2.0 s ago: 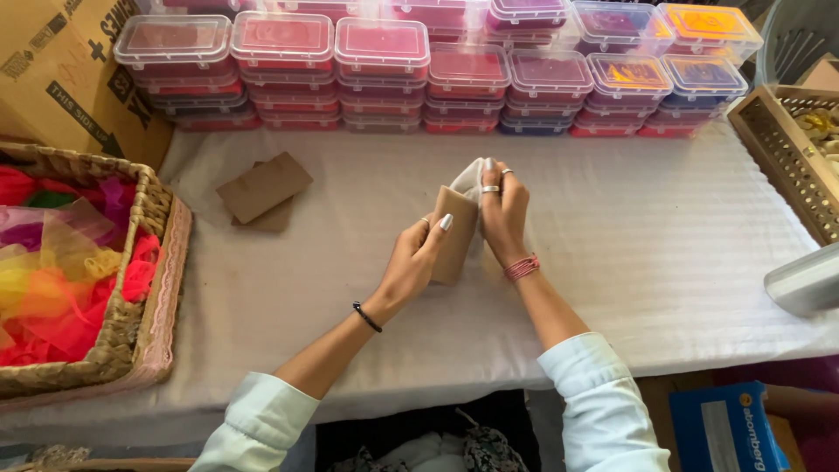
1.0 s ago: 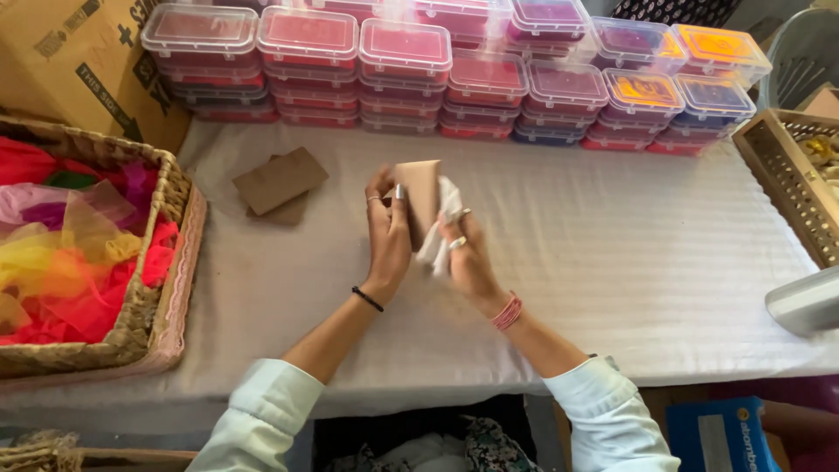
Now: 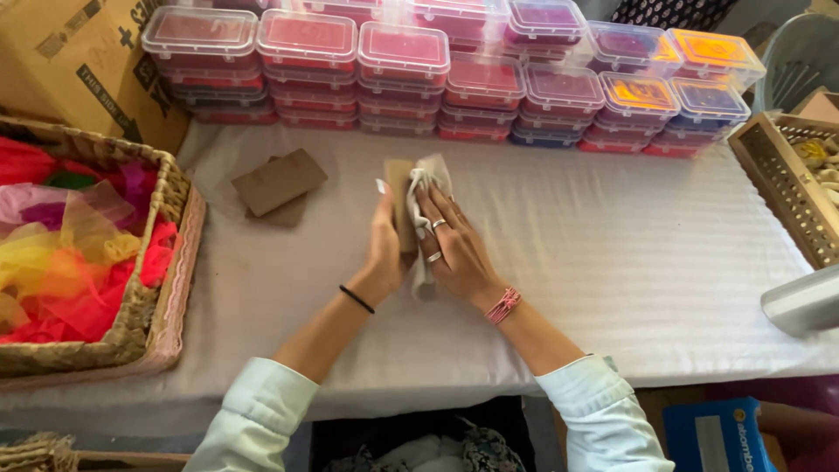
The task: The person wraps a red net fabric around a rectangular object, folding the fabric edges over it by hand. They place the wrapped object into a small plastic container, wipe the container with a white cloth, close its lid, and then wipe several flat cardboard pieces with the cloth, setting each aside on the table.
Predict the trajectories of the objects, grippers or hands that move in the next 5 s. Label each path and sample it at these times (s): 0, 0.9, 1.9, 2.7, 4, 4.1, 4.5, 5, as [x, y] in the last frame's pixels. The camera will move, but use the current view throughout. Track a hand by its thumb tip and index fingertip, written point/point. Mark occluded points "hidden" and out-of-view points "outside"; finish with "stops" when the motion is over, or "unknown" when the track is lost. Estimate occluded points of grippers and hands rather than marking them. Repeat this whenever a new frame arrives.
white cloth: [427, 197] [505, 197] [487, 175] [485, 186] [409, 192] [425, 176] [467, 195] [485, 185]
brown cardboard piece: [401, 207] [455, 231] [455, 218] [426, 203] [427, 187] [403, 200] [421, 205] [450, 211]
left hand: [375, 185]/[417, 178] [452, 225]/[467, 227] [449, 231]/[455, 221] [403, 194]/[419, 193] [370, 186]/[404, 188] [365, 179]/[401, 181] [378, 184]/[389, 184] [431, 202]/[446, 199]
right hand: [424, 230]/[423, 185] [537, 162]/[516, 189] [483, 181]/[487, 177] [461, 193]/[477, 188] [427, 255]/[399, 216] [439, 239]/[415, 202] [465, 209]/[459, 181] [488, 198]/[491, 160]

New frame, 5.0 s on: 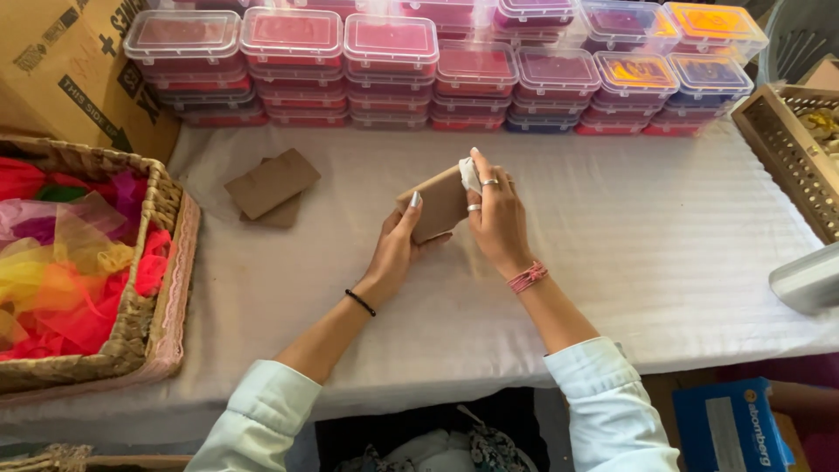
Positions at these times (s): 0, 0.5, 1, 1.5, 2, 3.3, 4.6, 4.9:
white cloth: [469, 176] [433, 193] [438, 195] [434, 177] [450, 181] [505, 193] [419, 179] [416, 177]
brown cardboard piece: [437, 205] [416, 218] [422, 210] [405, 189] [413, 225] [500, 175] [504, 181] [504, 181]
brown cardboard piece: [271, 182] [271, 182] [271, 182] [271, 182] [271, 182] [276, 181] [410, 217] [407, 224]
left hand: [415, 196]/[432, 192] [404, 198]/[429, 195] [389, 192]/[423, 190] [366, 182]/[400, 183] [394, 192]/[424, 194] [304, 199]/[249, 150] [388, 193]/[419, 189] [382, 198]/[417, 192]
right hand: [473, 188]/[473, 150] [433, 218]/[428, 177] [454, 211]/[436, 164] [444, 222]/[408, 213] [425, 224]/[404, 183] [517, 202]/[512, 186] [440, 227]/[418, 190] [424, 227]/[401, 191]

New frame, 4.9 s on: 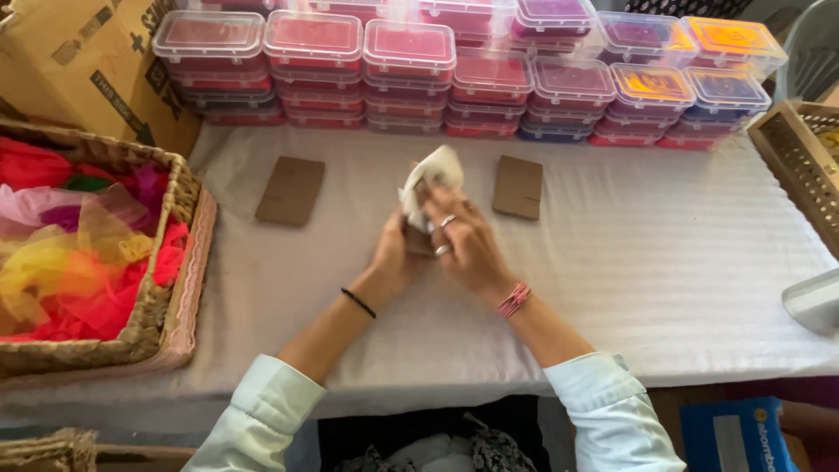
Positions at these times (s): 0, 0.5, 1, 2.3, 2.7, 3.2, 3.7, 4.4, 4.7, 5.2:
white cloth: [431, 180] [414, 196] [466, 186] [425, 188] [440, 192] [432, 215] [441, 173] [456, 212] [471, 222] [445, 227]
brown cardboard piece: [419, 226] [409, 210] [457, 244] [407, 212] [408, 202] [413, 208] [417, 217] [453, 260] [456, 251] [429, 206]
left hand: [397, 199]/[431, 195] [362, 189]/[427, 196] [454, 228]/[470, 234] [390, 196]/[408, 203] [385, 191]/[386, 181] [395, 199]/[386, 179] [407, 197]/[438, 186] [445, 224]/[456, 253] [451, 229]/[452, 256] [415, 205]/[426, 202]
right hand: [436, 229]/[416, 192] [417, 248]/[402, 206] [470, 185]/[470, 190] [443, 226]/[434, 197] [451, 217]/[446, 183] [438, 225]/[433, 187] [436, 228]/[444, 179] [457, 205]/[459, 189] [465, 191]/[472, 197] [455, 206]/[458, 202]

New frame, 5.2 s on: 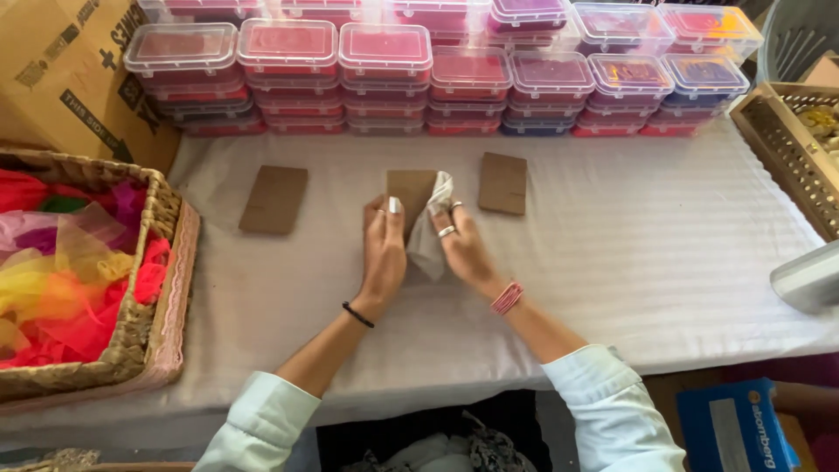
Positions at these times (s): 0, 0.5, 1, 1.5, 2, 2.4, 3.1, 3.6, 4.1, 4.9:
white cloth: [430, 226] [458, 170] [432, 188] [408, 208] [450, 190] [409, 208] [419, 220] [425, 197] [404, 192] [418, 193]
brown cardboard piece: [410, 206] [415, 199] [412, 222] [435, 213] [412, 209] [397, 221] [408, 228] [410, 229] [414, 232] [408, 229]
left hand: [397, 205]/[409, 201] [399, 201]/[411, 196] [398, 210]/[409, 202] [387, 208]/[406, 200] [375, 198]/[391, 189] [377, 203]/[392, 188] [372, 200]/[424, 193] [376, 196]/[427, 197] [378, 195]/[418, 192] [363, 196]/[412, 193]
right hand: [438, 204]/[441, 200] [455, 185]/[449, 178] [446, 211]/[444, 172] [423, 249]/[399, 207] [455, 194]/[447, 197] [435, 224]/[424, 205] [439, 220]/[422, 195] [447, 202]/[454, 180] [433, 218]/[409, 185] [450, 215]/[432, 196]

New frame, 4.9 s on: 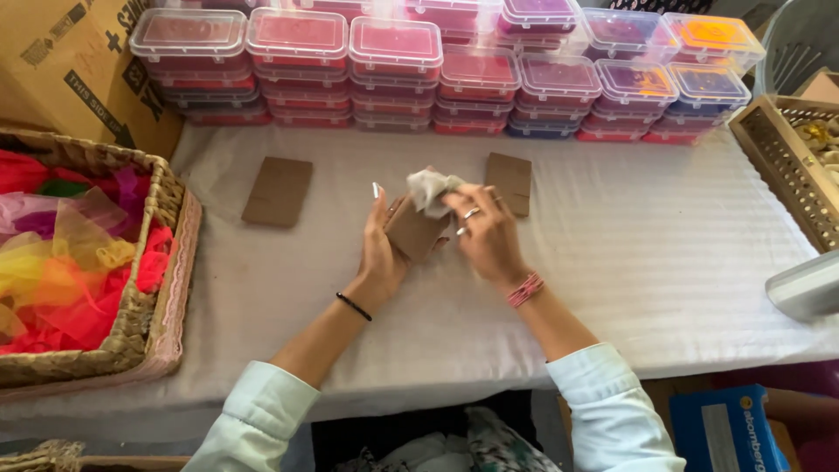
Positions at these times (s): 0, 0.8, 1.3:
white cloth: [431, 190] [453, 184] [481, 220]
brown cardboard piece: [418, 226] [440, 234] [449, 225]
left hand: [376, 190]/[424, 190] [435, 215]/[450, 206] [433, 210]/[446, 202]
right hand: [462, 214]/[445, 194] [469, 190]/[466, 175] [492, 174]/[489, 214]

